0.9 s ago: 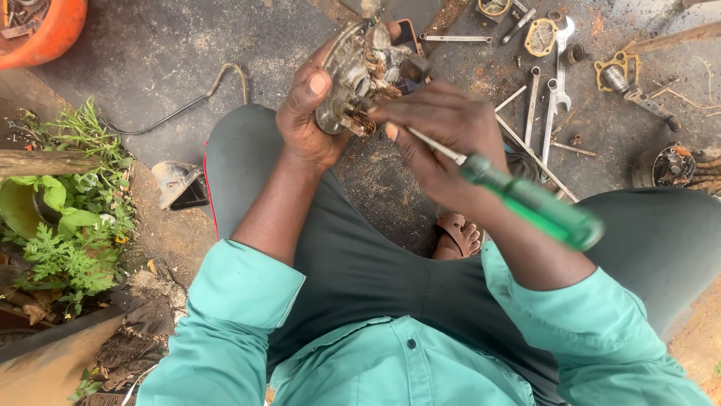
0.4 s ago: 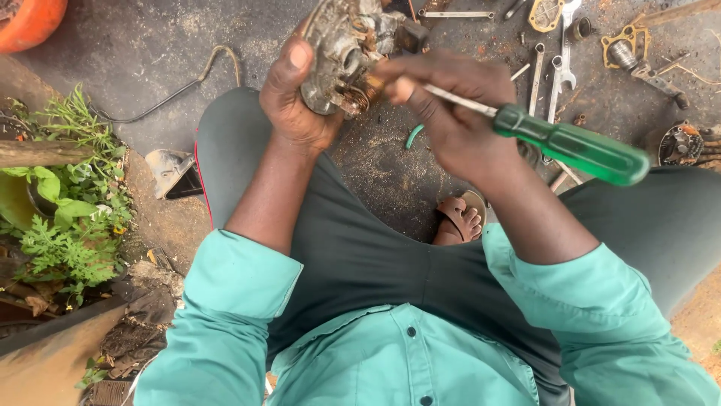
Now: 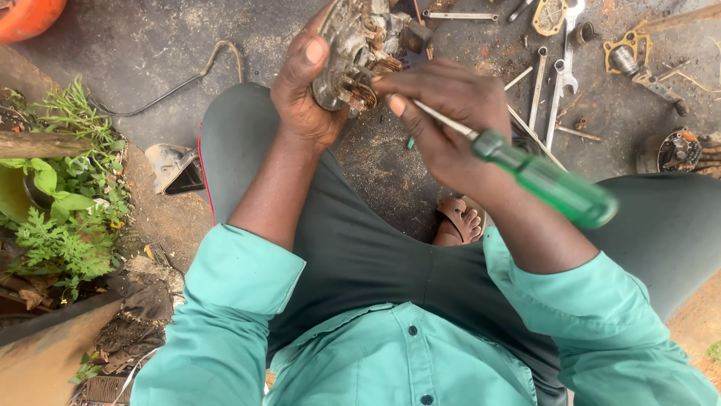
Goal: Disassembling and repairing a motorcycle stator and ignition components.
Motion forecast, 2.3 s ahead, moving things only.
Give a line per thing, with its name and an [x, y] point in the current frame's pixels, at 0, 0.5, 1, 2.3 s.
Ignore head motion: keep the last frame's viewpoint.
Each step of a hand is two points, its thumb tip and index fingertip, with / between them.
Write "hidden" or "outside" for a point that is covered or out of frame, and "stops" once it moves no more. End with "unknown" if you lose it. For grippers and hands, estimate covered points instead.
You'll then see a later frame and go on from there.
green-handled screwdriver: [496, 149] [510, 138] [530, 134] [547, 117]
left hand: [314, 55]/[349, 3] [312, 56]/outside [321, 61]/[369, 6] [288, 33]/outside
right hand: [391, 94]/[387, 84] [401, 94]/[393, 81] [420, 82]/[410, 79] [444, 51]/[437, 39]

